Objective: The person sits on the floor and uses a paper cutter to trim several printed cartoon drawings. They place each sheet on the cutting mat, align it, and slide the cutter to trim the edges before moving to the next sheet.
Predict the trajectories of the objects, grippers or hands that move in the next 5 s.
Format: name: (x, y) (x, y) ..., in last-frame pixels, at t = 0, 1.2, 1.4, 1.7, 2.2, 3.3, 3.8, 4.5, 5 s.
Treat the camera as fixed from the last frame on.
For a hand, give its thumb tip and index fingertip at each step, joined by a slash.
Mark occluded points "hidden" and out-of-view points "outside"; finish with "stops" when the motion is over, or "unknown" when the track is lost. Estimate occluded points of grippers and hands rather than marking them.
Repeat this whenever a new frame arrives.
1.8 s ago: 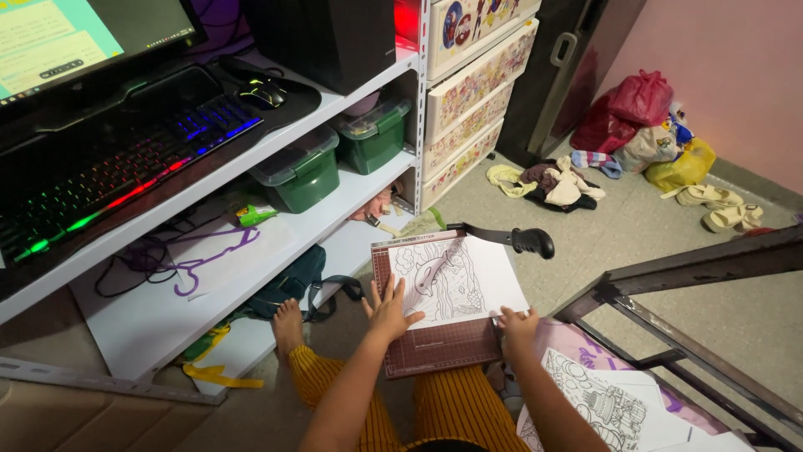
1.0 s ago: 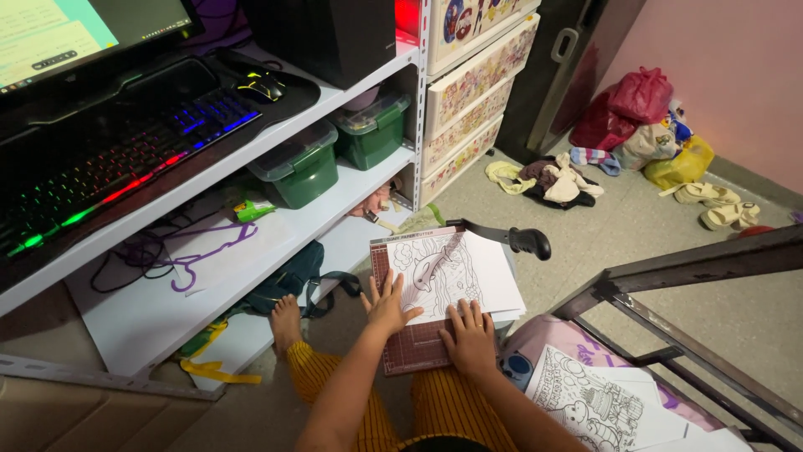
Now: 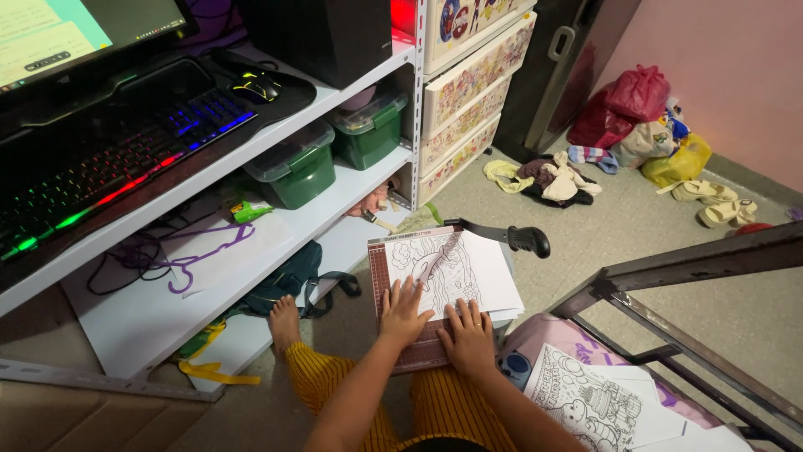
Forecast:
dolphin drawing sheet: (450, 276) (451, 278) (448, 278) (448, 280) (437, 278) (434, 281) (436, 281) (572, 354) outside
left hand: (434, 310)/(421, 274) (433, 307)/(426, 277) (434, 308)/(426, 278) (434, 310)/(425, 280) (431, 307)/(430, 275) (419, 334)/(393, 291) stops
right hand: (438, 328)/(445, 303) (451, 322)/(456, 303) (515, 272)/(526, 254) (513, 257)/(519, 227) (509, 349)/(522, 345) (510, 399)/(511, 397) (480, 326)/(494, 298) (613, 413)/(613, 405) outside

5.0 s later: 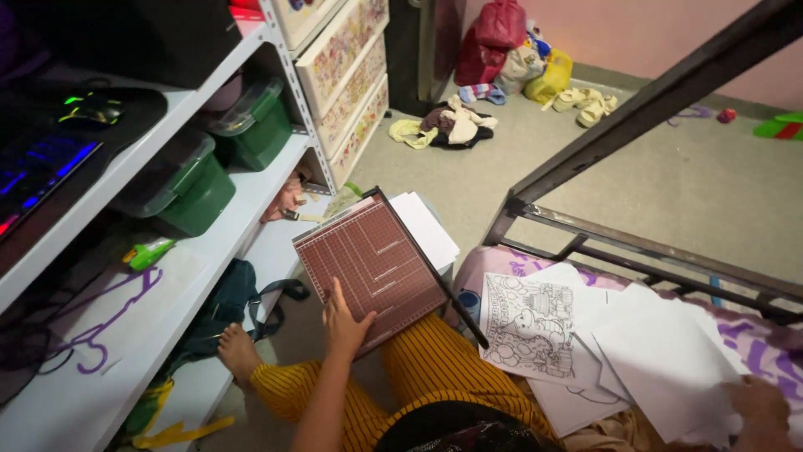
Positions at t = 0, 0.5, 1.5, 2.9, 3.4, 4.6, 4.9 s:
cartoon kitty drawing sheet: (532, 329) (536, 330) (580, 321) (345, 280) (369, 277) (371, 225) (360, 232)
left hand: (375, 312)/(332, 277) (376, 314)/(336, 278) (410, 301)/(381, 268) (351, 324)/(330, 312) (360, 324)/(331, 312) (373, 280)/(347, 256) (367, 283)/(341, 260)
right hand: (699, 416)/(726, 397) (485, 303)/(503, 280) (573, 271)/(576, 283) (464, 305)/(461, 287) (423, 201)/(432, 156) (454, 203)/(457, 187) (428, 146)/(419, 135)

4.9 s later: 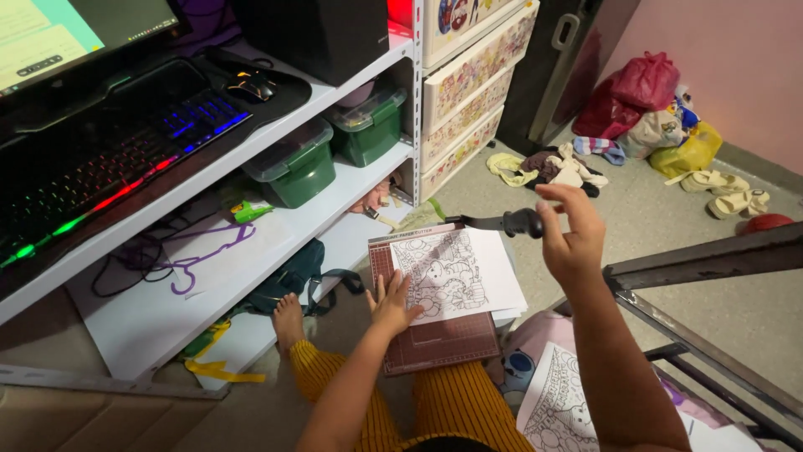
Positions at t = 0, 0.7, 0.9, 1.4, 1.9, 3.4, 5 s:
cartoon kitty drawing sheet: (454, 275) (448, 278) (448, 277) (449, 277) (448, 277) (445, 275) (389, 311)
left hand: (428, 307)/(410, 276) (442, 295)/(416, 262) (442, 296)/(416, 263) (442, 294)/(415, 261) (442, 294)/(415, 261) (443, 296)/(414, 261) (349, 345)/(346, 323)
right hand: (541, 203)/(536, 190) (523, 229)/(531, 223) (520, 220)/(529, 218) (519, 217)/(526, 212) (519, 219)/(525, 212) (508, 256)/(517, 259) (480, 366)/(489, 335)

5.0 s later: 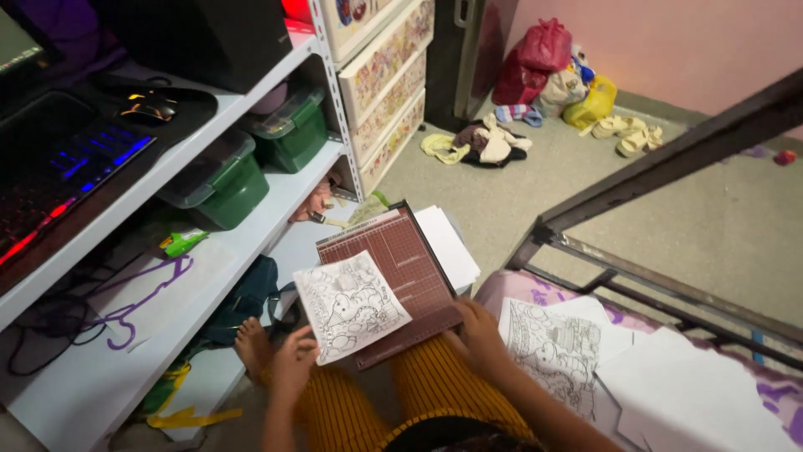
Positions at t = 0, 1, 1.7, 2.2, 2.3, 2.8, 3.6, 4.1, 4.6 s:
cartoon kitty drawing sheet: (351, 305) (793, 395) hidden hidden hidden hidden hidden hidden hidden
cartoon kitty drawing sheet: (557, 354) (557, 354) (557, 354) (550, 365) (552, 364) (563, 303) (386, 314) (388, 314) (391, 309)
left hand: (318, 348)/(311, 327) (435, 383)/(442, 356) (466, 408)/(469, 385) (458, 410)/(460, 386) (459, 410)/(462, 386) (479, 340)/(452, 293) (335, 338)/(318, 329) (364, 353)/(347, 342) (371, 344)/(344, 337)
right hand: (446, 333)/(449, 302) outside (575, 366)/(583, 344) (533, 347)/(532, 308) (535, 336)/(534, 315) (577, 259)/(571, 248) (478, 354)/(480, 346) (485, 322)/(484, 299) (493, 260)/(488, 255)

